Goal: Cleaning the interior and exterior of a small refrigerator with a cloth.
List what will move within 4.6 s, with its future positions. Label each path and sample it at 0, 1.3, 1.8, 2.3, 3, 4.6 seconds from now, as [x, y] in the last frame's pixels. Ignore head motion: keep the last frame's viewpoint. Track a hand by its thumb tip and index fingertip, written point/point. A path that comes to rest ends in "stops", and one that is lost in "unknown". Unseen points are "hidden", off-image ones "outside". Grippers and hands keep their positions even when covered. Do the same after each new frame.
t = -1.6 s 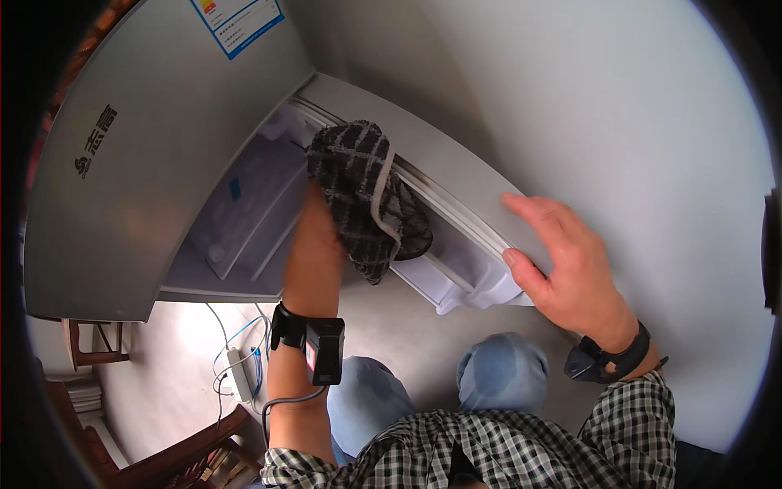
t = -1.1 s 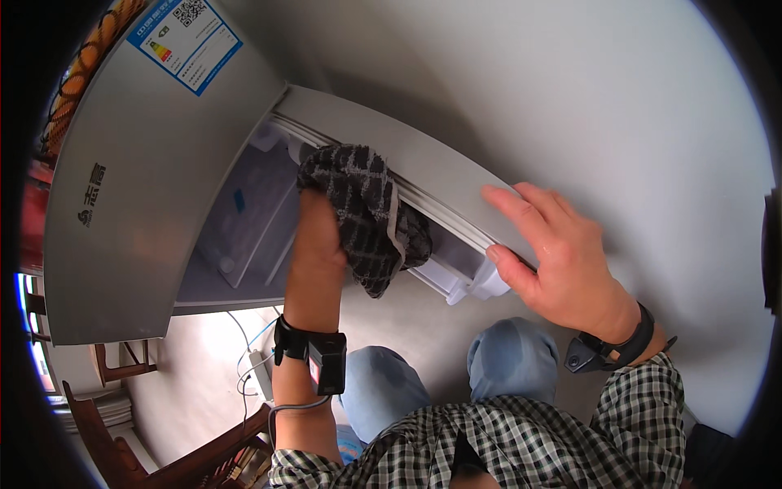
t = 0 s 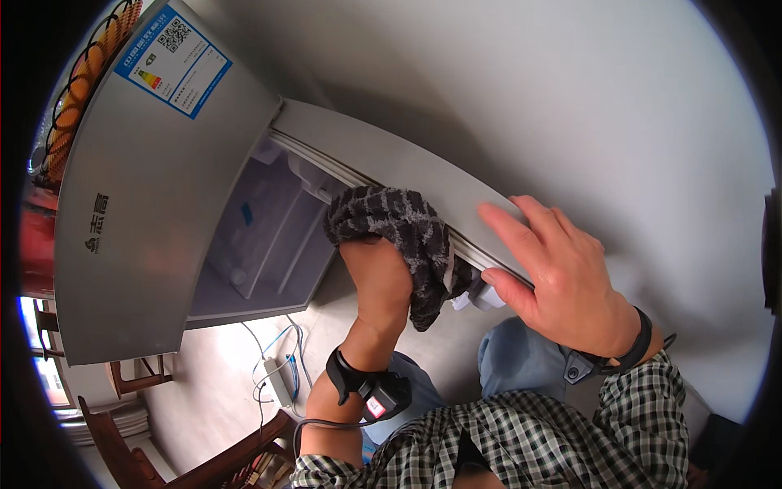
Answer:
dark checked cloth: [403, 235] [303, 172] [402, 205] [394, 284] [395, 296] [333, 167]
silver lower refrigerator door: [406, 186] [345, 249] [368, 225] [354, 243] [354, 243] [414, 224]
left hand: [402, 210]/[411, 217] [290, 144]/[289, 135] [395, 182]/[399, 169] [360, 279]/[379, 251] [440, 315]/[439, 288] [342, 155]/[346, 147]
right hand: [503, 276]/[498, 213] [494, 266]/[489, 211] [495, 254]/[498, 202] [513, 229]/[517, 191] [457, 313]/[441, 287] [460, 277]/[417, 223]

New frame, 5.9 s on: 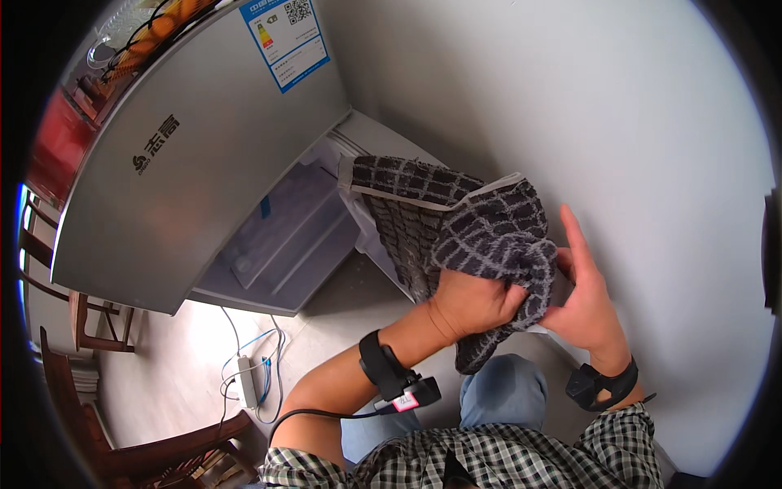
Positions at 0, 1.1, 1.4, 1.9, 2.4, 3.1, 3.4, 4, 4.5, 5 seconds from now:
dark checked cloth: [470, 232] [362, 201] [365, 197] [342, 201] [358, 196] [435, 248] [426, 235] [439, 248] [471, 264] [463, 264]
silver lower refrigerator door: [428, 196] [443, 225] [445, 225] [444, 231] [446, 230] [455, 216] [461, 215] [453, 215] [448, 207] [442, 198]
left hand: [522, 282]/[531, 244] [355, 161]/[360, 156] [349, 152]/[350, 150] [316, 142]/[319, 142] [346, 148]/[353, 147] [434, 214]/[435, 203] [423, 204]/[420, 192] [444, 238]/[447, 222] [473, 259]/[476, 238] [462, 242]/[462, 233]
right hand: [524, 304]/[562, 210] [541, 298]/[560, 217] [541, 302]/[561, 223] [527, 300]/[547, 227] [537, 293]/[554, 217] [537, 273]/[553, 206] [538, 272]/[554, 205] [532, 283]/[547, 212] [523, 277]/[522, 237] [527, 263]/[517, 248]

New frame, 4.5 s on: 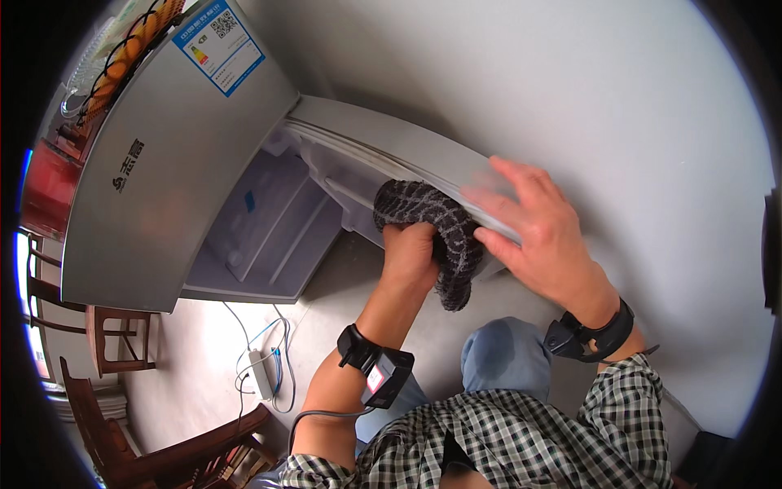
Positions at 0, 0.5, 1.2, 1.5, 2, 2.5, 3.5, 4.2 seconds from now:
dark checked cloth: [440, 226] [431, 227] [397, 214] [354, 197] [323, 183] [336, 174] [363, 221] [428, 211]
silver lower refrigerator door: [403, 171] [398, 163] [392, 170] [391, 178] [397, 187] [392, 192] [409, 182] [429, 180]
left hand: [441, 220]/[441, 198] [427, 204]/[425, 196] [399, 195]/[400, 192] [332, 158]/[338, 149] [286, 134]/[280, 126] [314, 146]/[312, 130] [339, 181]/[343, 176] [428, 195]/[432, 192]
right hand: [493, 232]/[481, 189] [495, 216]/[481, 202] [489, 245]/[478, 226] [494, 248]/[477, 225] [487, 266]/[468, 239] [487, 250]/[470, 230] [501, 212]/[507, 173] [535, 180]/[506, 157]

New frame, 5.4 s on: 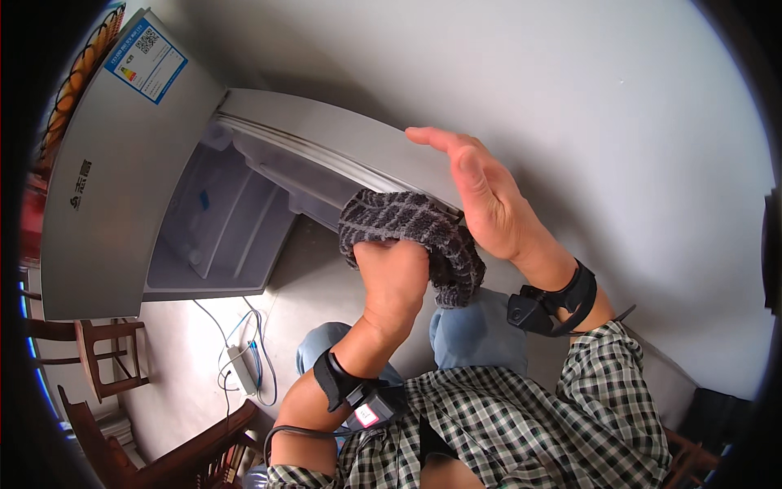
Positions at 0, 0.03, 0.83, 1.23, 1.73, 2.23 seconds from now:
dark checked cloth: [418, 230] [419, 230] [381, 264] [394, 247] [299, 254] [309, 172]
silver lower refrigerator door: [342, 165] [344, 165] [339, 176] [315, 175] [329, 166] [344, 166]
left hand: [422, 228]/[425, 212] [421, 227]/[423, 212] [389, 251]/[380, 242] [435, 250]/[431, 232] [319, 252]/[309, 236] [298, 158]/[301, 161]
right hand: [470, 149]/[422, 135] [470, 149]/[422, 136] [458, 156]/[414, 155] [404, 206]/[408, 161] [448, 176]/[452, 138] [457, 174]/[460, 134]

